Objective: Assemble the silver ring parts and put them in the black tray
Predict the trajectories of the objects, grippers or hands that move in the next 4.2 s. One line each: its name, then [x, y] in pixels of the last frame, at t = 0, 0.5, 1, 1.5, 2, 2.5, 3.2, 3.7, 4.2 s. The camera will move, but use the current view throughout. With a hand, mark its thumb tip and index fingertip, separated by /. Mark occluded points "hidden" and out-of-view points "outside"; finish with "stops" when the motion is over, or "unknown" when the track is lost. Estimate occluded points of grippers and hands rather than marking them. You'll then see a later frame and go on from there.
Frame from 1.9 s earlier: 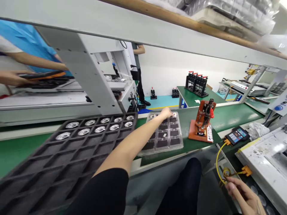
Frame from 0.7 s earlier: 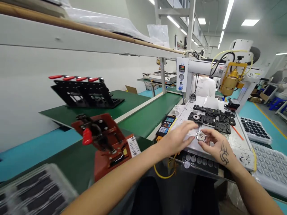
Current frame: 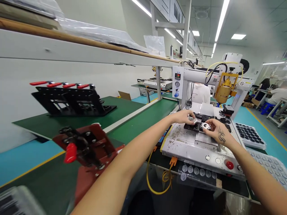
silver ring case: [206, 126] [189, 124] [189, 124] [189, 126] [189, 126] [189, 126] hidden hidden hidden
silver ring case: [191, 118] [181, 119] [174, 128] [167, 164] [180, 182] [180, 184] [179, 191] [176, 194] [175, 196]
small round silver disc: hidden hidden hidden hidden hidden hidden [196, 189] [196, 194] [194, 200]
left hand: [194, 124]/[194, 119] [184, 124]/[185, 118] [177, 133]/[178, 125] [170, 171]/[168, 156] [181, 193]/[181, 181] [182, 193]/[182, 181] [185, 204]/[182, 185] [176, 191]/[182, 184] [174, 195]/[182, 184]
right hand: [204, 129]/[205, 124] [191, 127]/[192, 125] [191, 125]/[192, 124] [245, 159]/[250, 161] [189, 180]/[185, 176] [188, 194]/[184, 195] [196, 187]/[198, 188] [196, 188]/[199, 194] [195, 194]/[200, 204]

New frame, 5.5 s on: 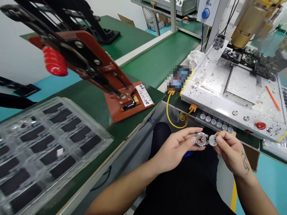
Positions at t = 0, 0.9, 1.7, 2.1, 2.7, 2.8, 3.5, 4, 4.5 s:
small round silver disc: [213, 140] [214, 140] [214, 140] [215, 140] [208, 140] [204, 142] [202, 141] [202, 142] [199, 138]
left hand: [199, 138]/[204, 130] [198, 137]/[204, 130] [199, 137]/[204, 130] [199, 137]/[204, 130] [201, 139]/[206, 131] [202, 140]/[206, 131] [201, 140]/[207, 132] [202, 143]/[206, 132] [198, 141]/[200, 121]
right hand: [216, 137]/[218, 145] [218, 137]/[218, 144] [218, 137]/[218, 144] [219, 137]/[218, 144] [211, 138]/[212, 145] [208, 138]/[210, 145] [206, 138]/[208, 145] [206, 140]/[208, 145] [201, 139]/[199, 137]

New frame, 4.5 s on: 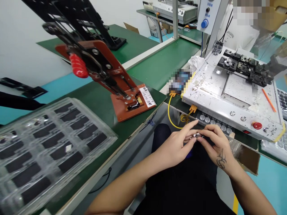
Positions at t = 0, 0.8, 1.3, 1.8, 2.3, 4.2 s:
silver ring case: [197, 136] [196, 134] [193, 135] [173, 114] [149, 99] hidden
small round silver disc: [198, 136] [196, 134] [193, 135] [173, 114] [149, 99] hidden
red-handled toggle press lever: [78, 66] [78, 66] [78, 66] [64, 66] outside hidden
left hand: [197, 139]/[199, 121] [198, 140]/[197, 136] [194, 137]/[194, 135] [101, 73]/[96, 94] [47, 45]/[60, 59] outside
right hand: [200, 137]/[198, 135] [199, 135]/[198, 136] [194, 141]/[192, 128] [174, 121]/[170, 110] [148, 105]/[146, 97] unknown

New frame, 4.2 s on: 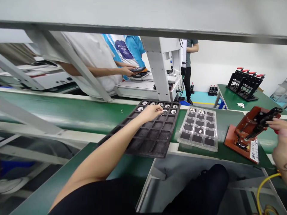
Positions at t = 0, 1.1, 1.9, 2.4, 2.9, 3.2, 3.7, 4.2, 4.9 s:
silver ring case: [201, 112] [201, 108] outside hidden hidden hidden outside hidden hidden
left hand: [164, 112]/[162, 112] [209, 109]/[207, 107] outside outside outside outside outside outside outside

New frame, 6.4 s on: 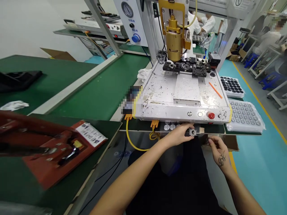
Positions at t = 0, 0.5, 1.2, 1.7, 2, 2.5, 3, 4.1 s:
silver ring case: [192, 133] [179, 141] [167, 152] [165, 154] [164, 155] stops
small round silver disc: [209, 140] [195, 139] [183, 148] stops
left hand: [193, 138]/[195, 129] [183, 150]/[179, 135] [164, 154]/[171, 141] [159, 155]/[168, 143] stops
right hand: [210, 141]/[208, 139] [195, 138]/[197, 138] [184, 145]/[189, 149] [182, 145]/[187, 149] stops

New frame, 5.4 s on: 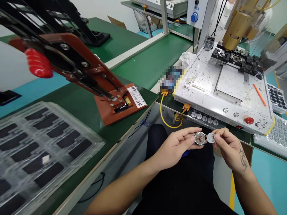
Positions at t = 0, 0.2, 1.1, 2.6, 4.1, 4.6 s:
small round silver disc: [211, 138] [211, 138] [203, 139] [213, 138] [199, 140] [196, 137]
left hand: [199, 137]/[203, 130] [198, 137]/[203, 129] [199, 138]/[204, 130] [196, 137]/[202, 131] [200, 140]/[204, 132] [195, 141]/[198, 125]
right hand: [214, 136]/[215, 142] [215, 135]/[215, 142] [207, 136]/[208, 143] [217, 136]/[216, 141] [203, 137]/[205, 143] [198, 138]/[196, 134]

